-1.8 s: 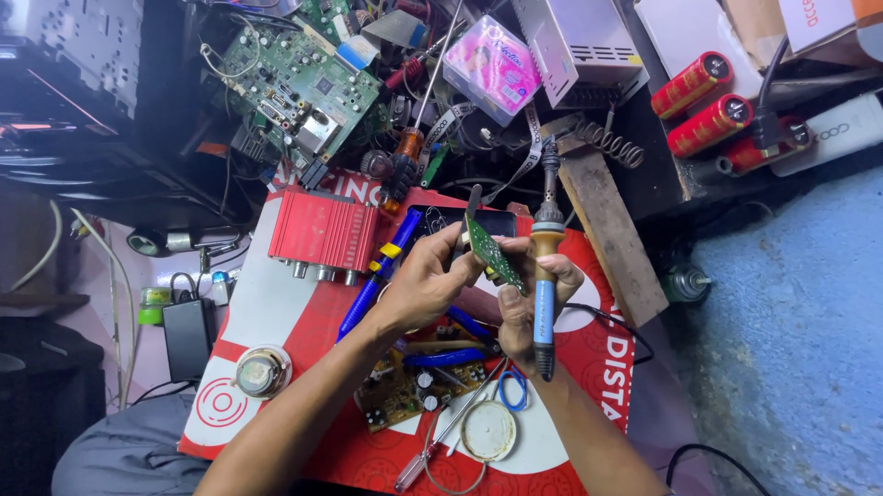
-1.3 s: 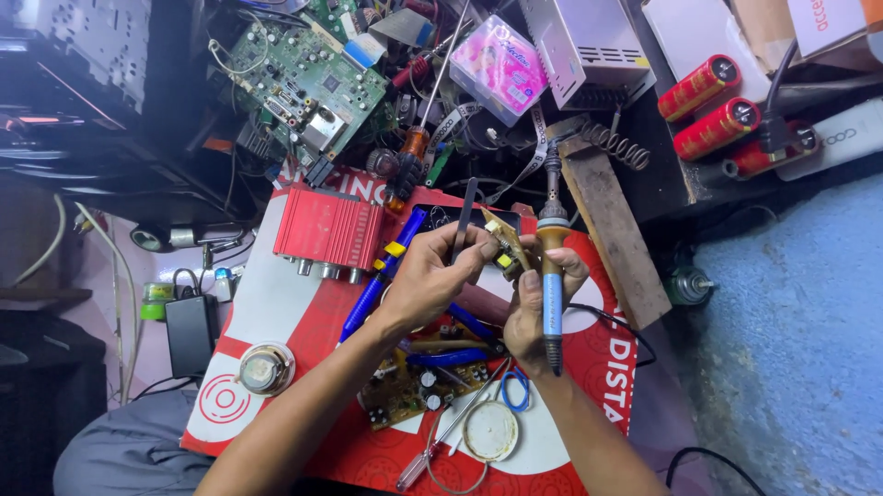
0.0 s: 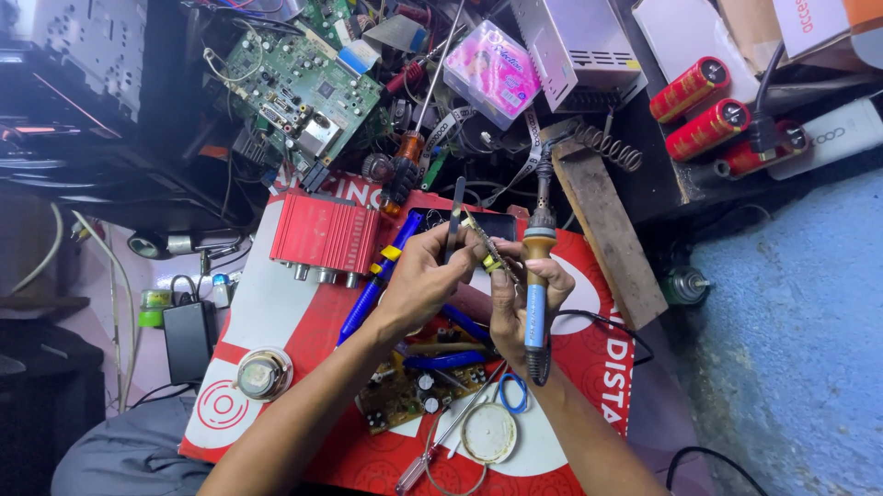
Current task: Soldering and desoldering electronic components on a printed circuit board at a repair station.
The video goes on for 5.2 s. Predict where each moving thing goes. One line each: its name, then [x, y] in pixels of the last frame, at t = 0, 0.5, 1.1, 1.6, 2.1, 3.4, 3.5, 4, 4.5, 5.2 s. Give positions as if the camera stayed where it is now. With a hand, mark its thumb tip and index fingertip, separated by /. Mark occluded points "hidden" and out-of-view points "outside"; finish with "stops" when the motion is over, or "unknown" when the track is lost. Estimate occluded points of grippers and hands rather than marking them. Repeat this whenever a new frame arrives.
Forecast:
small green and tan circuit board: [491, 251] [495, 241] [498, 241] [497, 241] [496, 242] [480, 239] [475, 239] [472, 237] [486, 240] [476, 256]
soldering iron with blue and tan handle: [538, 258] [541, 253] [548, 254] [546, 256] [544, 255] [525, 248] [515, 245] [515, 246] [535, 245] [531, 246]
metal tweezers: [454, 218] [423, 252] [449, 284] [459, 281] [471, 306] [443, 270] [433, 237] [424, 218] [417, 212] [413, 203]
left hand: [477, 250]/[482, 257] [443, 237]/[452, 185] [489, 267]/[482, 260] [490, 269]/[484, 261] [497, 283]/[496, 270] [472, 247]/[473, 243] [461, 235]/[458, 236] [453, 224]/[452, 229] [456, 221]/[457, 228] [457, 219]/[458, 224]
right hand: [495, 268]/[525, 264] [514, 263]/[537, 257] [512, 262]/[540, 257] [510, 264]/[538, 259] [507, 265]/[534, 261] [480, 261]/[515, 256] [467, 263]/[504, 256] [479, 262]/[501, 259] [470, 266]/[516, 253] [481, 269]/[512, 262]

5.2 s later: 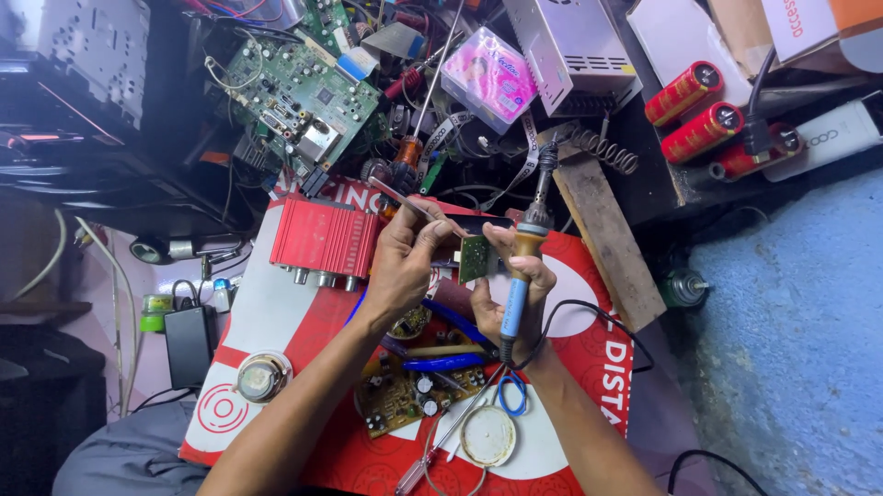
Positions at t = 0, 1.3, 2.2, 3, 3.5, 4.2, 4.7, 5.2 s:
soldering iron with blue and tan handle: [528, 247] [525, 242] [509, 239] [530, 246] [590, 248] [560, 308] [548, 319] [546, 315]
metal tweezers: [411, 205] [432, 224] [431, 215] stops
right hand: [479, 270]/[509, 263] [465, 271]/[508, 258] [445, 282]/[493, 249] [481, 278]/[514, 263] [608, 253]/[597, 245] [561, 317]/[572, 314] [561, 327]/[562, 320] [561, 326]/[563, 318]

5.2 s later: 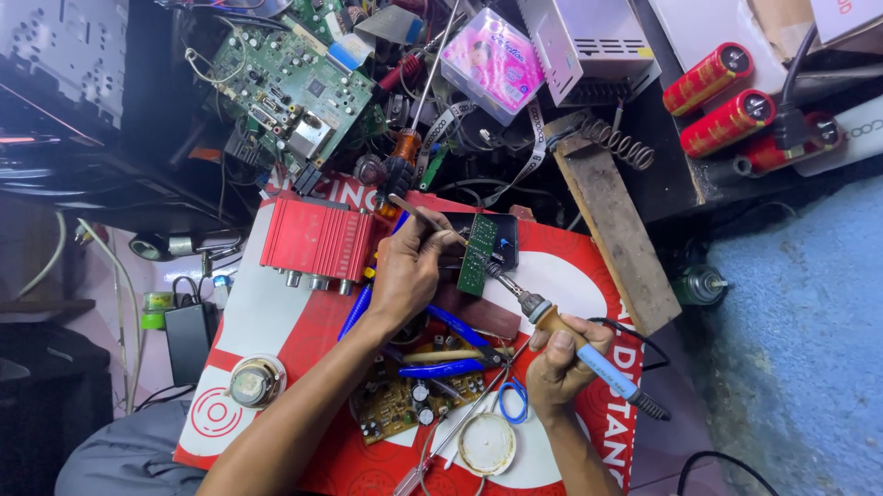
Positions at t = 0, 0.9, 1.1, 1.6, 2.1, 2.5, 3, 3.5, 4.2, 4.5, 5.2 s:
soldering iron with blue and tan handle: [550, 321] [549, 321] [538, 329] [542, 330] [540, 323] [539, 324] [539, 325] [536, 326] [532, 326] [540, 324] [499, 265]
right hand: [566, 334]/[568, 324] [555, 326]/[564, 321] [545, 339]/[548, 336] [553, 340]/[554, 335] [551, 333]/[552, 328] [545, 335]/[548, 330] [550, 334]/[551, 329] [546, 338]/[550, 330] [542, 336]/[545, 327] [544, 335]/[551, 327] [449, 301]/[483, 276]

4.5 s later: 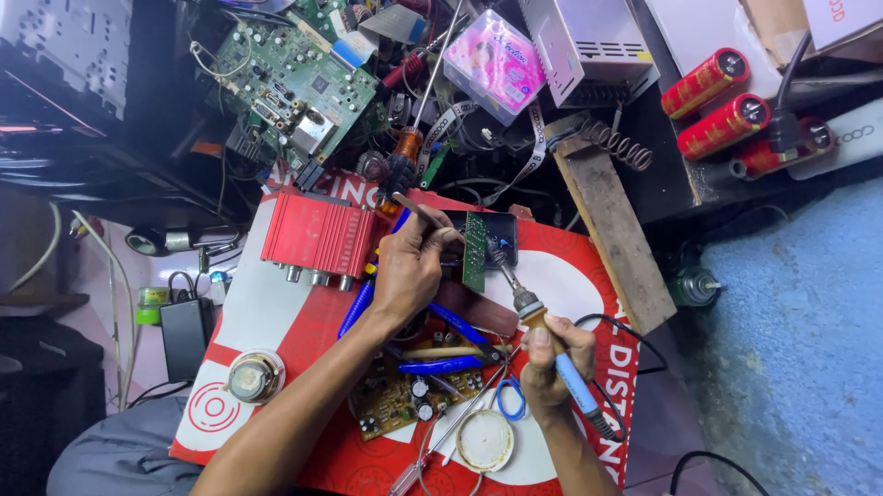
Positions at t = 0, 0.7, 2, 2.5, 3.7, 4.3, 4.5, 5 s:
small green and tan circuit board: [475, 252] [468, 253] [499, 249] stops
soldering iron with blue and tan handle: [538, 322] [500, 263] [565, 279] [566, 280] [549, 295] [565, 278] [570, 274] [575, 274]
metal tweezers: [426, 216] [422, 219] [454, 306] [444, 288] [422, 273] [436, 302] [426, 283] [434, 297]
left hand: [448, 229]/[450, 230] [448, 224]/[448, 231] [490, 286]/[490, 275] [479, 270]/[478, 265] [459, 268]/[454, 266] [481, 279]/[476, 278] [465, 271]/[460, 269] [480, 283]/[471, 276]
right hand: [543, 333]/[549, 326] [449, 298]/[484, 274] [522, 280]/[548, 285] [519, 280]/[548, 291] [496, 291]/[533, 310] [523, 280]/[553, 289] [526, 275]/[560, 282] [531, 273]/[565, 280]

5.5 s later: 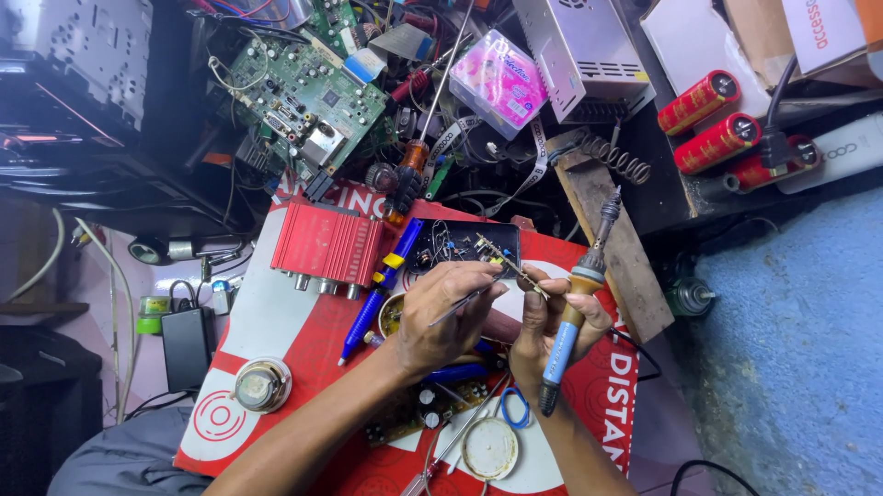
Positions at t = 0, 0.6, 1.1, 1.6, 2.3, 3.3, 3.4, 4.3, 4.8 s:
small green and tan circuit board: [512, 266] [514, 265] [517, 271] [535, 283] [538, 168] [577, 169] [575, 168] [573, 173] [563, 169]
soldering iron with blue and tan handle: [581, 291] [581, 292] [590, 299] [622, 312] [630, 192] [668, 164] [668, 163] [658, 162] [672, 172]
metal tweezers: [462, 300] [488, 330] [460, 298] [424, 267] [403, 142] [403, 135] [404, 132] [407, 136] [395, 174]
left hand: [503, 284]/[496, 282] [500, 309]/[512, 296] [492, 282]/[481, 279] [460, 266]/[458, 257] [450, 139]/[452, 137] [461, 131]/[461, 122] [462, 129]/[460, 120] [462, 135]/[460, 126] [461, 163]/[450, 137]
right hand: [539, 291]/[575, 299] [537, 291]/[571, 301] [545, 295]/[581, 309] [568, 311]/[613, 320] [569, 193]/[629, 196] [633, 191]/[684, 175] [632, 193]/[685, 176] [635, 184]/[674, 169] [620, 198]/[688, 183]

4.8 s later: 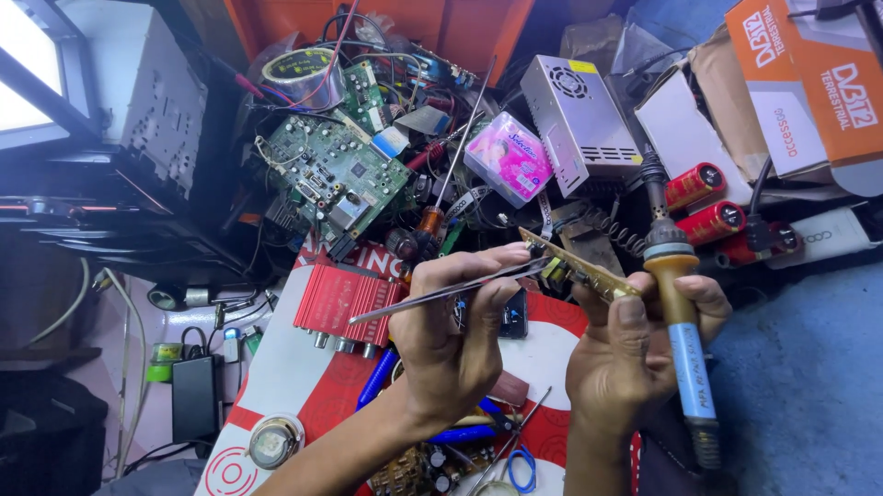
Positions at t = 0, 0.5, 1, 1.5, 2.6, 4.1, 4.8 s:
small green and tan circuit board: [577, 267] [553, 261] [548, 262] [553, 267] [551, 264] [501, 326] [492, 322]
soldering iron with blue and tan handle: [673, 280] [659, 281] [657, 281] [643, 304] [628, 294] [525, 341] [599, 346]
metal tweezers: [443, 292] [459, 287] [454, 280] [432, 250] [428, 263] [444, 308] [437, 304]
left hand: [499, 285]/[490, 262] [512, 281]/[508, 265] [512, 276]/[507, 260] [480, 254]/[482, 254] [475, 259]/[480, 259] [472, 312]/[479, 317] [469, 307]/[474, 314]
right hand: [629, 300]/[687, 289] [603, 309]/[668, 290] [593, 310]/[666, 290] [536, 324]/[636, 319] [525, 315]/[619, 310] [483, 357]/[509, 349] [620, 347]/[604, 339]

